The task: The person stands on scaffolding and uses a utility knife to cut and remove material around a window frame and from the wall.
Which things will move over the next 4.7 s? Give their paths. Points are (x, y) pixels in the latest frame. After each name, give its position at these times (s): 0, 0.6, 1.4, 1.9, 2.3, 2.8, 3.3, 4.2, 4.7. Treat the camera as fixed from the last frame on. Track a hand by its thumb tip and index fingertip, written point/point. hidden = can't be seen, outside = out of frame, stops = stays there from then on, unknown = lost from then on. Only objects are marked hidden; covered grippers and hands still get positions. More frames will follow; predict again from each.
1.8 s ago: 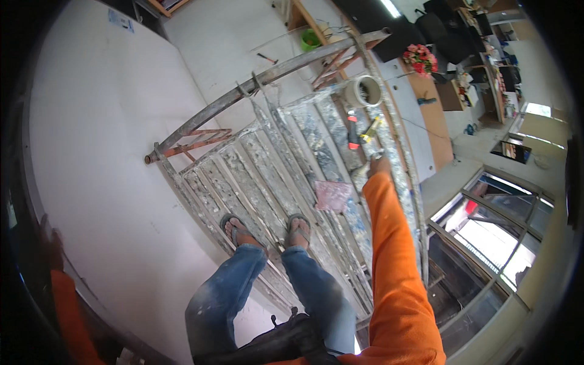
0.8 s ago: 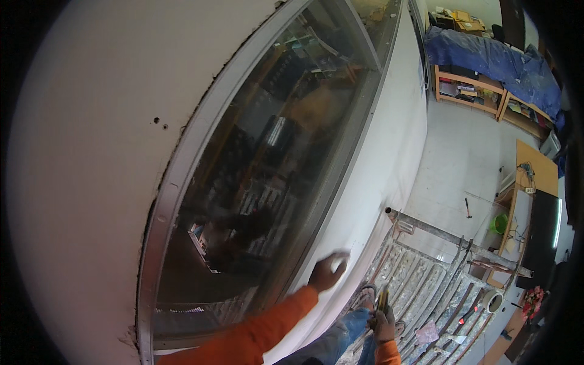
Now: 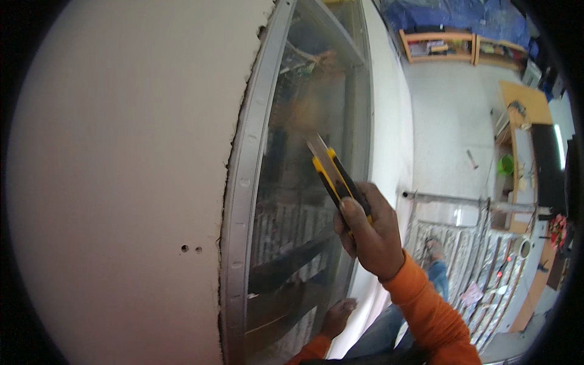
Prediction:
yellow and black utility knife: (337, 180) (241, 125) (210, 87) (214, 68) (212, 82) (227, 196) (297, 177) (214, 100) (213, 92)
left hand: (352, 304)/(354, 300) (244, 320)/(243, 303) (253, 24)/(241, 32) (257, 31)/(247, 36) (248, 50)/(238, 57) (251, 31)/(252, 26) (247, 40)/(248, 40) (247, 39)/(247, 41) (247, 44)/(241, 43)
right hand: (348, 200)/(342, 194) (249, 158)/(260, 124) (206, 83)/(248, 67) (208, 68)/(251, 62) (207, 82)/(250, 72) (234, 235)/(258, 180) (299, 210)/(308, 174) (209, 98)/(245, 87) (213, 90)/(247, 87)

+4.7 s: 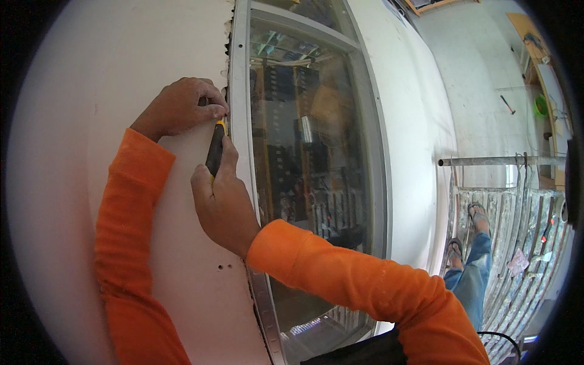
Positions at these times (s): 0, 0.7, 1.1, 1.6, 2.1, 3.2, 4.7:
yellow and black utility knife: (215, 150) (222, 187) (248, 227) (261, 221) (223, 166) (264, 258) (337, 213)
left hand: (220, 111)/(217, 107) (216, 129)/(218, 127) (224, 121)/(227, 113) (234, 71)/(244, 71) (221, 126)/(220, 121) (231, 121)/(227, 119) (361, 274)/(367, 264)
right hand: (205, 170)/(233, 147) (212, 210)/(237, 177) (243, 258)/(258, 230) (261, 248)/(271, 214) (213, 189)/(240, 164) (266, 286)/(274, 249) (339, 224)/(336, 201)

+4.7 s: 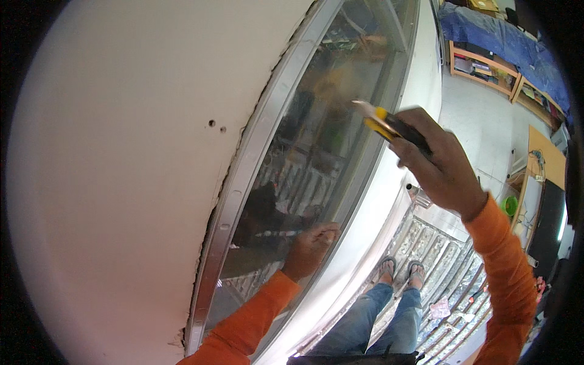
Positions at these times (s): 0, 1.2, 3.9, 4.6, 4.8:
yellow and black utility knife: (397, 130) (237, 167) outside (404, 83) (443, 125)
left hand: (332, 234)/(336, 228) (233, 276)/(208, 276) unknown
right hand: (400, 139)/(395, 122) (254, 164)/(224, 160) (329, 37)/(320, 23) (385, 80)/(396, 93) (427, 125)/(429, 130)

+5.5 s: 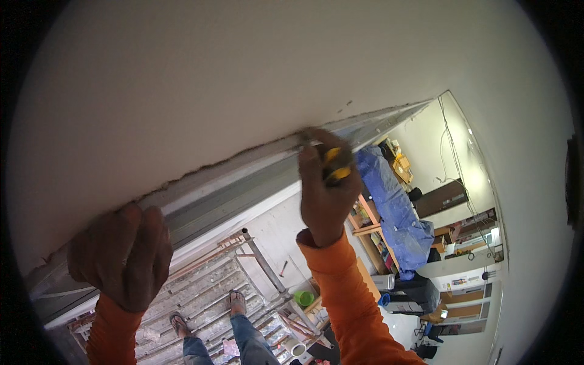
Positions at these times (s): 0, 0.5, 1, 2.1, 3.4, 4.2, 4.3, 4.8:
yellow and black utility knife: (332, 161) (410, 152) (320, 270) (284, 234) (136, 210) (91, 193) (154, 175) (68, 212)
left hand: (153, 228)/(151, 217) (151, 235)/(156, 223) (134, 251)/(130, 244) (134, 284)/(131, 282) (140, 315)/(139, 314) (167, 313)/(167, 312) (168, 315)/(168, 314) (166, 319)/(166, 318)
right hand: (300, 152)/(311, 136) (400, 143)/(398, 147) (304, 263)/(303, 256) (265, 274)/(282, 202) (173, 235)/(107, 197) (111, 214)/(74, 180) (183, 195)/(137, 161) (86, 233)/(55, 214)

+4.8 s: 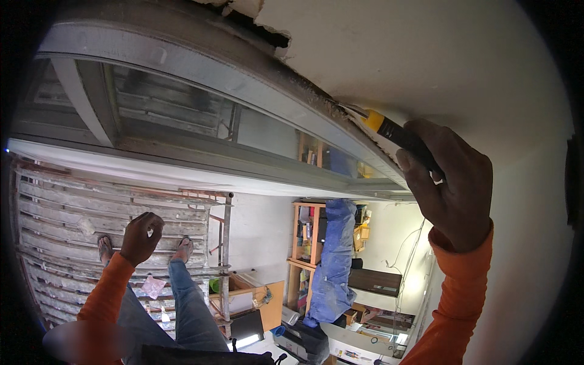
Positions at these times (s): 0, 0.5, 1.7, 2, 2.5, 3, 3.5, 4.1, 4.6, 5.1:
yellow and black utility knife: (400, 138) (433, 196) (336, 272) (257, 310) (257, 295) (318, 266) (401, 200) (388, 222) (287, 197) hidden
left hand: (158, 227)/(158, 226) (138, 225)/(139, 224) (131, 251)/(130, 251) (116, 275)/(115, 275) (110, 275)/(111, 275) (121, 252)/(123, 253) (103, 269)/(103, 269) (102, 263)/(103, 263) (113, 265)/(116, 265) (138, 283)/(138, 283)
right hand: (403, 157)/(412, 140) (433, 201)/(438, 186) (323, 270)/(327, 267) (255, 313)/(256, 308) (257, 298)/(261, 292) (315, 259)/(314, 264) (406, 178)/(402, 177) (398, 204)/(395, 206) (271, 214)/(266, 176) unknown

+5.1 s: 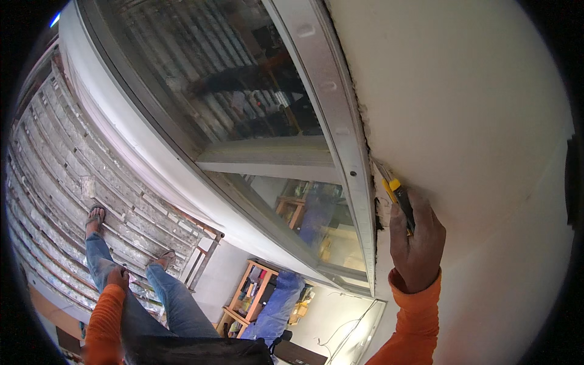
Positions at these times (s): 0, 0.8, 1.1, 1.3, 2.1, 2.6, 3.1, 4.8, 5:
yellow and black utility knife: (401, 203) (401, 218) (395, 220) (406, 238) (376, 267) (361, 249) (394, 116) (433, 220) (455, 221)
left hand: (126, 272)/(124, 271) (122, 266)/(121, 265) stops
right hand: (398, 206)/(403, 191) (397, 223)/(401, 209) (395, 227)/(401, 215) (400, 239)/(405, 231) (367, 259)/(370, 254) (357, 240)/(363, 224) (391, 124)/(398, 110) (418, 217)/(422, 215) (441, 210)/(440, 210)

